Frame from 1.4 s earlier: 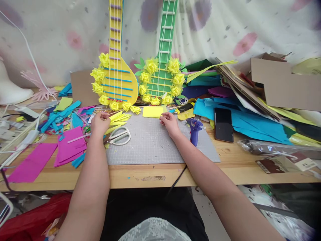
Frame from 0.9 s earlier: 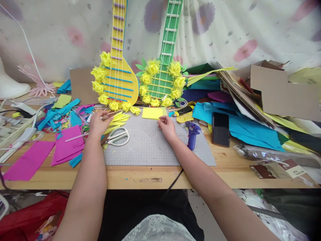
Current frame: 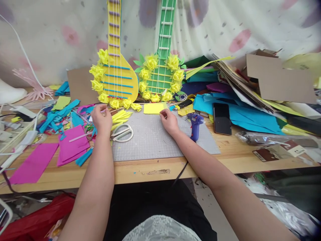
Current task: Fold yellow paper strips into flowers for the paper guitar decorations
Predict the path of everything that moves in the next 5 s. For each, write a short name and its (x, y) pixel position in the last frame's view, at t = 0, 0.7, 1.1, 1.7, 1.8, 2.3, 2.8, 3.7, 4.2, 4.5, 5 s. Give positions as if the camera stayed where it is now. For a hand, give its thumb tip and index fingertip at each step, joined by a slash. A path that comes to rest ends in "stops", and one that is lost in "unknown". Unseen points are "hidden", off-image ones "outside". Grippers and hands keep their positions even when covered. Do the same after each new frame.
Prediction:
yellow paper piece: (153, 108) (153, 108) (153, 108) (154, 110) (154, 110) (152, 111) (149, 119) (149, 120) (147, 120) (148, 121) (149, 120)
left hand: (106, 110)/(106, 107) (144, 122)/(148, 118) (142, 126)/(149, 119) (133, 123)/(136, 116) (132, 122)/(135, 116) (144, 123)/(147, 112) (144, 123)/(146, 117) (140, 120)/(138, 112) (137, 120)/(136, 111) (139, 121)/(136, 109) (141, 120)/(136, 108)
right hand: (162, 115)/(160, 114) (161, 117)/(158, 114) (158, 117)/(155, 114) (163, 115)/(159, 113) (164, 115)/(159, 113) (161, 117)/(156, 112) (157, 123)/(153, 114) (158, 118)/(157, 115) (157, 117)/(157, 113) (157, 119)/(156, 113) (160, 120)/(158, 114)

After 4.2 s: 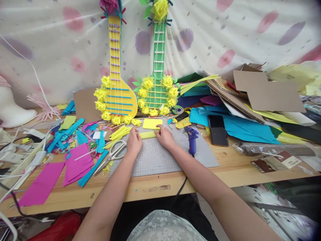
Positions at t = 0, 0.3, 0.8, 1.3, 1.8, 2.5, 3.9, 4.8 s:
left hand: (138, 135)/(137, 127) (140, 136)/(137, 125) (142, 135)/(137, 124) (143, 134)/(136, 124) (142, 136)/(138, 124) (146, 135)/(145, 134) (145, 135)/(144, 135) (146, 134)/(143, 126)
right hand: (156, 132)/(156, 127) (157, 134)/(156, 128) (160, 134)/(157, 128) (160, 134)/(158, 129) (160, 134)/(158, 131) (156, 134)/(157, 132) (157, 137)/(153, 133) (155, 134)/(149, 132)

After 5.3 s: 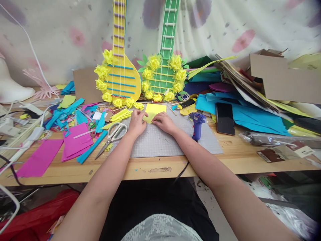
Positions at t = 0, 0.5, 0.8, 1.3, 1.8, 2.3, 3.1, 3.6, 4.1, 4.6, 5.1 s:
left hand: (144, 121)/(147, 116) (147, 121)/(148, 121) (147, 122)/(148, 121) (150, 120)/(149, 121) (141, 121)/(147, 116) (145, 120)/(147, 120) (149, 120)/(149, 116) (150, 119)/(149, 115) (150, 120)/(150, 116) (152, 120)/(151, 120) (141, 119)/(146, 114)

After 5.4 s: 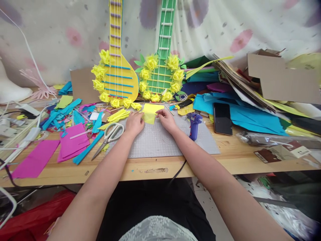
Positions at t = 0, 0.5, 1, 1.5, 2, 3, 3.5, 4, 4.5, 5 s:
left hand: (143, 119)/(144, 114) (142, 119)/(142, 112) (147, 115)/(149, 111) (145, 115)/(144, 112) (147, 122)/(148, 122) (145, 122)/(147, 122) (148, 122)/(149, 121) (148, 122)/(148, 121) (146, 122)/(147, 121) (139, 121)/(144, 117)
right hand: (160, 116)/(155, 114) (154, 125)/(150, 117) (164, 117)/(160, 109) (154, 121)/(150, 120) (152, 121)/(151, 122) (154, 120)/(153, 119) (154, 120)/(152, 119) (155, 119)/(153, 118) (158, 120)/(153, 116) (162, 120)/(158, 114)

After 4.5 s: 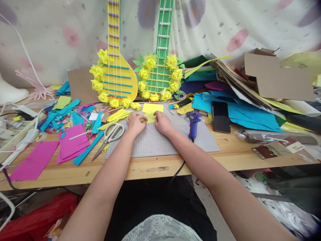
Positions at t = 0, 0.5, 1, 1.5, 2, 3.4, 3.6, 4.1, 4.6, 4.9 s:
left hand: (145, 121)/(147, 120) (138, 121)/(144, 116) (149, 124)/(151, 124) (149, 120)/(151, 118) (148, 120)/(151, 117) (152, 120)/(150, 119) (151, 120)/(151, 120) (145, 121)/(150, 120) (141, 118)/(146, 115) (141, 118)/(146, 115)

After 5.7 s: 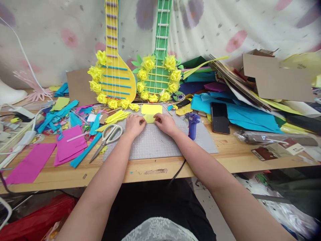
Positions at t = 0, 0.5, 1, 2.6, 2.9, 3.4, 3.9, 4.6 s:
right hand: (157, 122)/(154, 119) (156, 120)/(155, 115) (156, 119)/(154, 119) (163, 116)/(164, 112) (164, 116)/(163, 111) (154, 119)/(149, 114) (158, 120)/(152, 116) (155, 121)/(153, 117)

